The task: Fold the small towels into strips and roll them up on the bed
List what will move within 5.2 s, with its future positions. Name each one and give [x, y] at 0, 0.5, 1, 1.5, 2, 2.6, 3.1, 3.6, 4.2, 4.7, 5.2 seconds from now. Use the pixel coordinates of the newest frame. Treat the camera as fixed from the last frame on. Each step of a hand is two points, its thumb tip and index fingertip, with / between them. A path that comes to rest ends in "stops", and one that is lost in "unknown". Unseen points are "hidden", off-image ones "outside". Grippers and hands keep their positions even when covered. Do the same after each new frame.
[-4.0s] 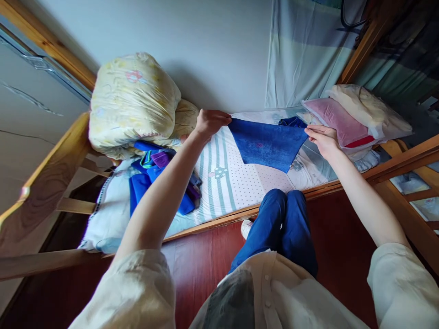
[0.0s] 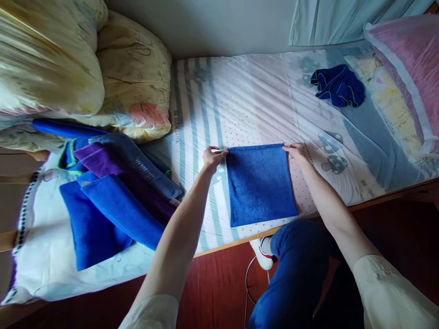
blue towel: [260, 184] [261, 180] [259, 178] [257, 175] [259, 179] [259, 178] [259, 178] [260, 186] [259, 185] stops
left hand: [228, 152]/[218, 149] [235, 152]/[232, 146] [255, 166]/[249, 152] [259, 192]/[255, 177] [244, 225]/[241, 207] [233, 214]/[242, 206] [234, 209]/[236, 205] [231, 208]/[230, 213] [230, 208]/[230, 211] [229, 209]/[230, 211] [231, 210]/[228, 207]
right hand: [277, 146]/[289, 149] [278, 146]/[278, 141] [265, 166]/[267, 149] [271, 199]/[266, 181] [285, 214]/[280, 198] [289, 207]/[284, 200] [294, 206]/[292, 205] [289, 201]/[302, 209] [289, 199]/[299, 207] [289, 198]/[297, 205] [292, 197]/[291, 195]

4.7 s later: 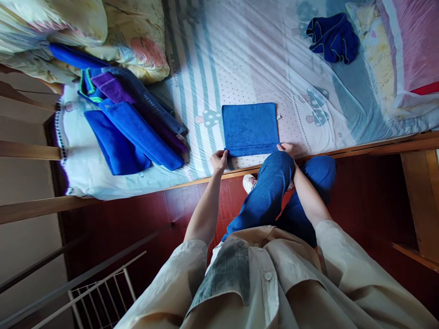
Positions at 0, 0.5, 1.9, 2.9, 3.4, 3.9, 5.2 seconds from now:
left hand: [226, 150]/[226, 153] [226, 150]/[224, 149] [228, 152]/[230, 147] [227, 148]/[229, 150] [227, 148]/[228, 150] [233, 154]/[234, 147] [228, 146]/[228, 148]
right hand: [275, 144]/[282, 150] [278, 144]/[278, 144] [276, 144]/[275, 143] [278, 144]/[281, 148] [278, 143]/[280, 147] [276, 147]/[274, 142] [275, 141]/[279, 146]

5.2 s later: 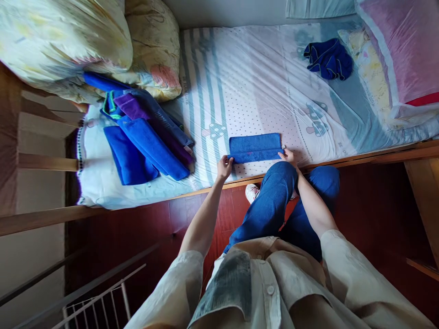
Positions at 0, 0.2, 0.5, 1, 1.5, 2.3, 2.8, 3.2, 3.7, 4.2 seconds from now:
blue towel: [255, 148] [255, 150] [256, 150] [256, 151] [256, 151] [256, 149] [257, 155] [256, 158] [257, 157] [260, 157]
left hand: [232, 156]/[231, 159] [230, 156]/[230, 158] [230, 157]/[231, 158] [230, 158]/[231, 160] [231, 160]/[230, 156] [233, 160]/[241, 154] [232, 162]/[232, 159] stops
right hand: [277, 151]/[281, 155] [276, 150]/[282, 156] [277, 151]/[281, 157] [277, 150]/[281, 157] [280, 151]/[280, 150] [281, 155]/[276, 150] [278, 155]/[278, 154] [280, 154]/[280, 157] [278, 153]/[281, 153] [244, 165]/[238, 148]

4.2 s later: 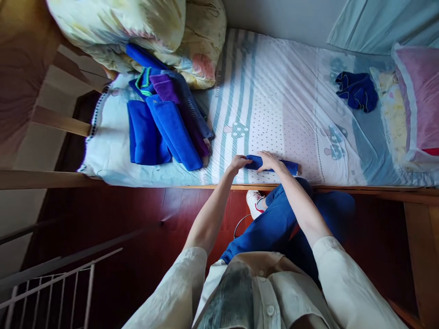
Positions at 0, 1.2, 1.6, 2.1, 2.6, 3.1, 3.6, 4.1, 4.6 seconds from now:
blue towel: [272, 165] [217, 132] [217, 132] [213, 131] [212, 128] stops
dark blue towel with green trim: [357, 90] [357, 90] [357, 90] [357, 90] [357, 90] [357, 90] [357, 90] [357, 99] [343, 222]
right hand: [257, 171]/[255, 153] [191, 129]/[198, 124] [191, 131]/[198, 125] [194, 139]/[208, 107] [263, 167]/[265, 149] [325, 145]/[326, 139] [336, 110]/[338, 108] [369, 114]/[359, 113] [378, 196]/[368, 188]

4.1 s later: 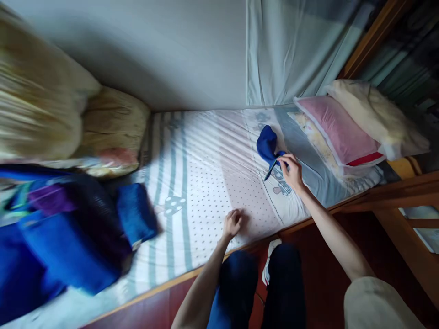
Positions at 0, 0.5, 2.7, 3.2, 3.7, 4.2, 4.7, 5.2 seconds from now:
dark blue towel with green trim: [268, 148] outside outside outside [193, 316] [244, 232] [225, 167] [237, 186]
left hand: [240, 215]/[241, 216] [266, 295]/[270, 277] unknown
right hand: [280, 158]/[274, 159] [280, 283]/[265, 280] outside/[356, 318] outside/[396, 280] [405, 261]/[403, 243] [355, 186]/[354, 182] [325, 155]/[322, 151] [297, 199]/[291, 200]

